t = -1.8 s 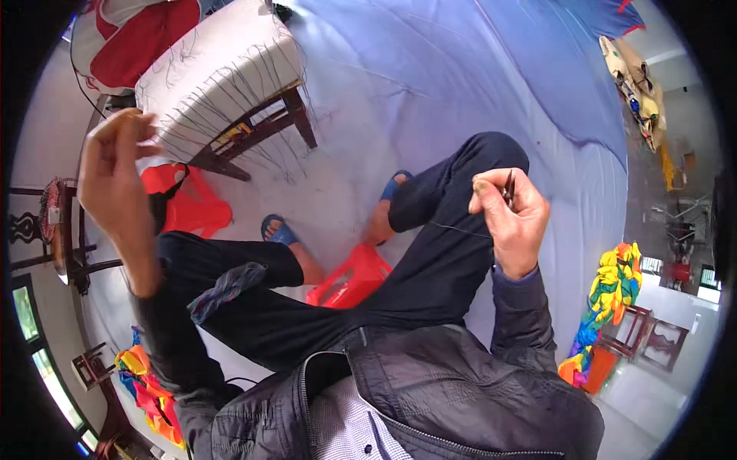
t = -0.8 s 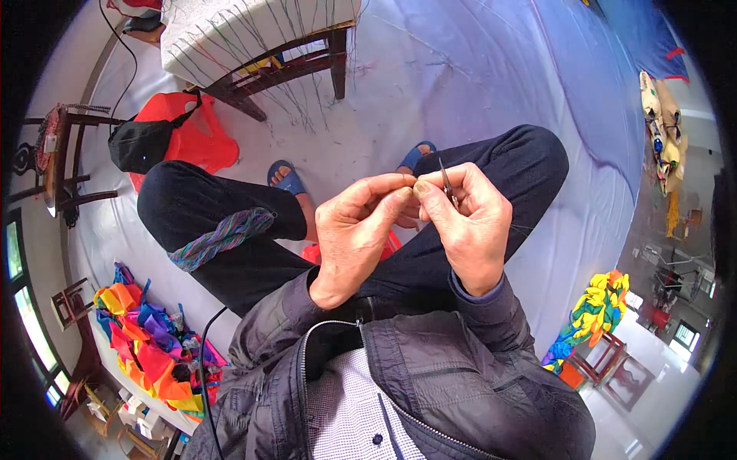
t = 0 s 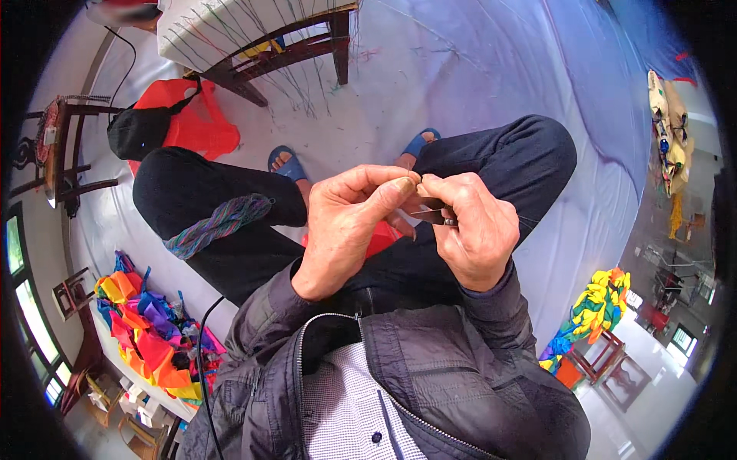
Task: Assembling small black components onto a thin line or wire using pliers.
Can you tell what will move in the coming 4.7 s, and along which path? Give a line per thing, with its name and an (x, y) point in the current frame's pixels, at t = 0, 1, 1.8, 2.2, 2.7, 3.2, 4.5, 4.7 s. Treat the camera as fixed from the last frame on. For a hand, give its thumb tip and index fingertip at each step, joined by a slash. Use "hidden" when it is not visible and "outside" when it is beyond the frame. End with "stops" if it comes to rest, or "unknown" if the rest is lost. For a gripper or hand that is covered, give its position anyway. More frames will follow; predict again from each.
small black thread snips: (439, 212) (460, 215) (435, 215) (433, 213) (428, 211) (419, 209) (410, 205) (411, 205)
thin green thread: (522, 219) (524, 218) (504, 214) (505, 214) (504, 212) (502, 207) stops
sewing needle: hidden (426, 182) (422, 176) (422, 176) (419, 176) (413, 182) (404, 179) (404, 178)
left hand: (399, 181)/(411, 175) (404, 184)/(415, 180) (412, 194)/(420, 181) (412, 194)/(419, 181) (408, 194)/(416, 180) (400, 196)/(407, 177) (393, 200)/(401, 175) (392, 200)/(400, 176)
right hand: (442, 202)/(431, 179) (436, 196)/(443, 184) (405, 196)/(433, 189) (404, 194)/(433, 189) (399, 195)/(429, 188) (391, 198)/(426, 187) (387, 196)/(417, 187) unknown

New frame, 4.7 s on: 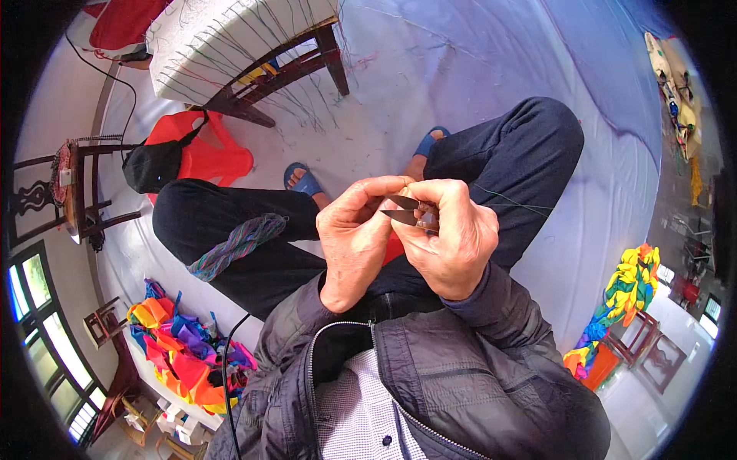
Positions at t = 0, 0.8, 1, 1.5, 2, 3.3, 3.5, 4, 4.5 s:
small black thread snips: (413, 212) (416, 213) (415, 212) (415, 210) (416, 209) (424, 210) (424, 208) (449, 208) (495, 181)
thin green thread: (507, 199) (506, 200) (506, 200) (506, 199) (505, 200) (505, 201) (505, 201) (514, 206) (445, 185)
sewing needle: (407, 185) hidden hidden hidden hidden hidden hidden (430, 172) (433, 193)

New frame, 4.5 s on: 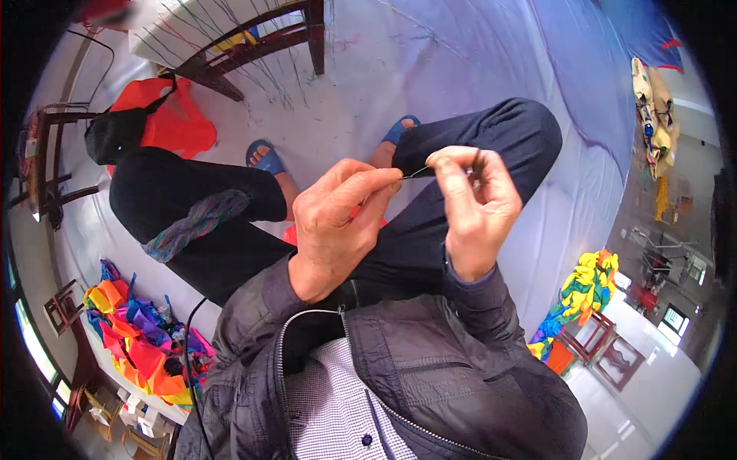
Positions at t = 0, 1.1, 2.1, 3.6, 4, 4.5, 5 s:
small black thread snips: (476, 170) (455, 160) (450, 149) (470, 124) (446, 169) stops
thin green thread: (424, 169) (443, 211) (449, 221) (441, 220) (449, 221) stops
sewing needle: (410, 176) (450, 261) (465, 278) (476, 284) stops
left hand: (390, 186)/(393, 173) (437, 263)/(440, 258) (452, 279)/(454, 275) (463, 282)/(467, 278) stops
right hand: (448, 160)/(447, 157) (460, 165)/(464, 158) (449, 166)/(456, 165) (451, 139)/(447, 142) (448, 181)/(449, 173) (441, 191)/(450, 182) (448, 186)/(455, 181)

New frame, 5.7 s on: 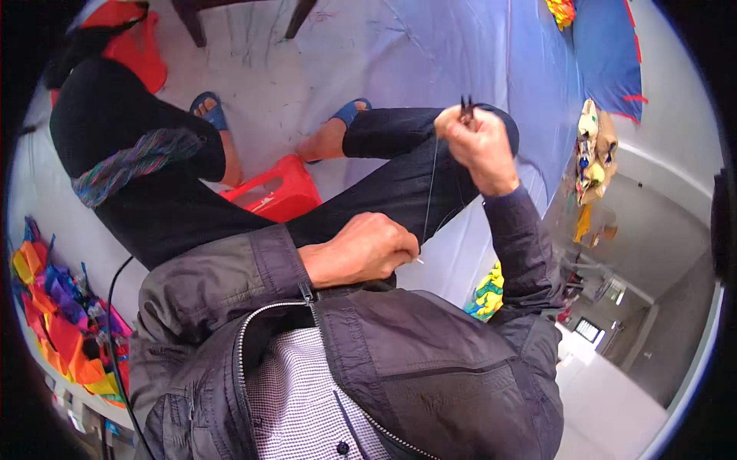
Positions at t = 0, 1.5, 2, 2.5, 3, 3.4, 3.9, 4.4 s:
small black thread snips: (466, 113) (598, 87) (521, 37) (484, 41) (482, 85) (485, 83) (473, 76) (468, 79)
thin green thread: (432, 190) hidden (423, 9) (404, 10) (401, 26) (400, 41) (390, 51) (394, 67)
left hand: (403, 259)/(407, 254) (350, 88)/(353, 27) (409, 11)/outside (384, 12)/(386, 16) (367, 27)/(368, 34) (376, 38)/(376, 49) (369, 41)/(362, 60) (373, 54)/(359, 75)
right hand: (446, 122)/(444, 126) (583, 47)/(550, 43) outside (439, 1)/outside (438, 45)/(434, 28) (424, 50)/(431, 26) (400, 55)/(400, 34) (400, 69)/(402, 59)

